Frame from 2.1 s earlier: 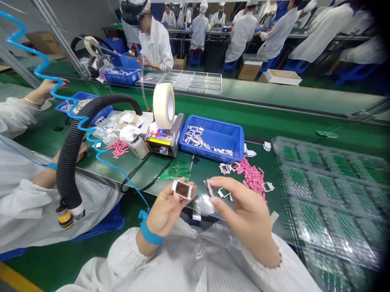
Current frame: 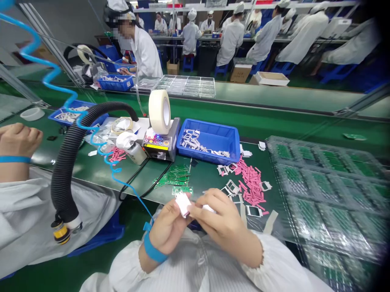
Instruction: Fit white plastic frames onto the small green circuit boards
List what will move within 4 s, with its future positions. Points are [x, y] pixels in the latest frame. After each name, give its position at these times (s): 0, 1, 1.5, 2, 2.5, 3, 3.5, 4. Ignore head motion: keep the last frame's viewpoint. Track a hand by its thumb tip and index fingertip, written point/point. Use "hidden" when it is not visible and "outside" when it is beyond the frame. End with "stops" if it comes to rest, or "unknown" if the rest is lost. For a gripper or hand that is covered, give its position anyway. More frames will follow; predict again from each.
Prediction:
white plastic frame with dark screen: [183, 204] [176, 205] [120, 214] [86, 234] [149, 201] [169, 206] [167, 201] [153, 206]
left hand: [179, 201]/[188, 194] [175, 210]/[175, 190] [120, 218]/[119, 207] [78, 238]/[83, 227] [147, 204]/[147, 198] [167, 207]/[170, 196] [166, 201]/[168, 191] [151, 204]/[153, 198]
right hand: [196, 210]/[188, 209] [182, 212]/[181, 206] [164, 163]/[164, 166] [167, 152]/[166, 154] [157, 205]/[162, 210] [176, 200]/[177, 206] [174, 195]/[173, 190] [160, 234]/[151, 203]

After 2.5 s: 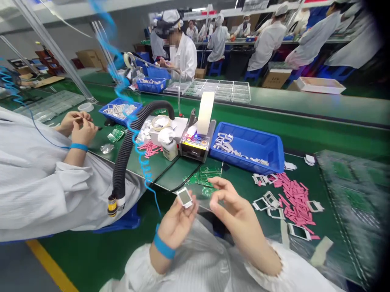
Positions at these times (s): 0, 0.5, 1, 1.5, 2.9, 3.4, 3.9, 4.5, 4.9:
white plastic frame with dark screen: [185, 198] [217, 204] [212, 200] [188, 203] [229, 229] [230, 214] hidden hidden hidden
small green circuit board: hidden hidden hidden hidden [314, 273] [269, 222] [261, 214] [267, 222] [262, 197]
left hand: [181, 200]/[183, 194] [217, 205]/[216, 195] [211, 199]/[210, 191] [186, 201]/[188, 195] [226, 224]/[235, 205] [230, 220]/[239, 234] [218, 215]/[229, 232] [217, 216]/[232, 233] [232, 205]/[234, 200]
right hand: [206, 201]/[209, 208] [225, 200]/[225, 207] [221, 195]/[219, 190] [198, 232]/[188, 200] [264, 267]/[253, 237] [250, 233]/[234, 213] [240, 227]/[226, 211] [241, 228]/[228, 214] [237, 204]/[235, 192]

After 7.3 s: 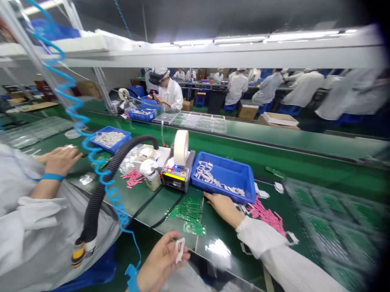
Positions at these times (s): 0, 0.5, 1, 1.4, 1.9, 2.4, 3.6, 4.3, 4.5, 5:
white plastic frame: [180, 250] [172, 259] [162, 271] [151, 285] [204, 285] [212, 289] [190, 236] [201, 267] [201, 271] [211, 289]
dark glass screen: hidden hidden hidden [184, 280] [217, 264] [221, 264] [200, 232] [222, 260] stops
right hand: [211, 201]/[205, 195] [144, 246]/[139, 238] [70, 278]/[73, 280] outside/[173, 258] [224, 263]/[221, 250] [226, 247]/[225, 255] [222, 241]/[221, 248] [230, 290]/[221, 246] outside/[219, 247] [226, 246]/[226, 252]

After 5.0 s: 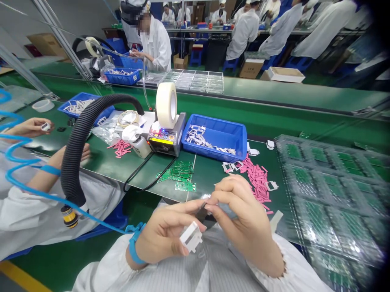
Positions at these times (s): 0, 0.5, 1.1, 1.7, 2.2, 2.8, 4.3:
white plastic frame: [191, 237] [193, 231] [177, 203] [181, 208] [185, 203] [187, 192] [191, 217]
dark glass screen: [202, 213] [202, 211] [191, 196] [197, 203] [188, 201] [187, 192] [190, 216]
left hand: [192, 257]/[208, 229] [196, 249]/[206, 222] [171, 197]/[187, 195] [175, 208]/[194, 201] [191, 210]/[186, 192] [191, 197]/[186, 187] [186, 226]/[200, 212]
right hand: [211, 199]/[210, 205] [208, 195]/[206, 202] [209, 193]/[209, 195] [200, 208]/[198, 193] [190, 206]/[198, 203] [183, 199]/[193, 191] [200, 192]/[193, 190]

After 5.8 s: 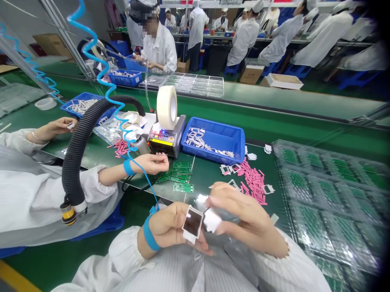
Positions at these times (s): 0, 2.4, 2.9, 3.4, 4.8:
white plastic frame: [193, 224] [200, 218] [204, 229] [212, 207] [216, 213]
white backlight plate: [211, 220] [200, 218] [203, 229] hidden [216, 212]
right hand: [220, 229]/[204, 207] [208, 214]/[202, 214] [221, 234]/[200, 214] [212, 215]/[208, 206] unknown

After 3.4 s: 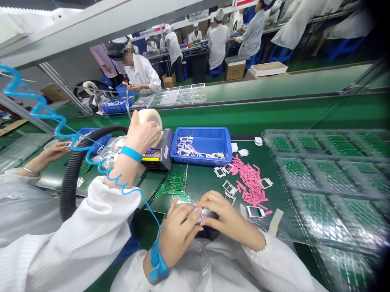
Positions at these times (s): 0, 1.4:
white plastic frame: [200, 215] [209, 220]
left hand: [198, 226]/[204, 212] [137, 116]/[146, 125]

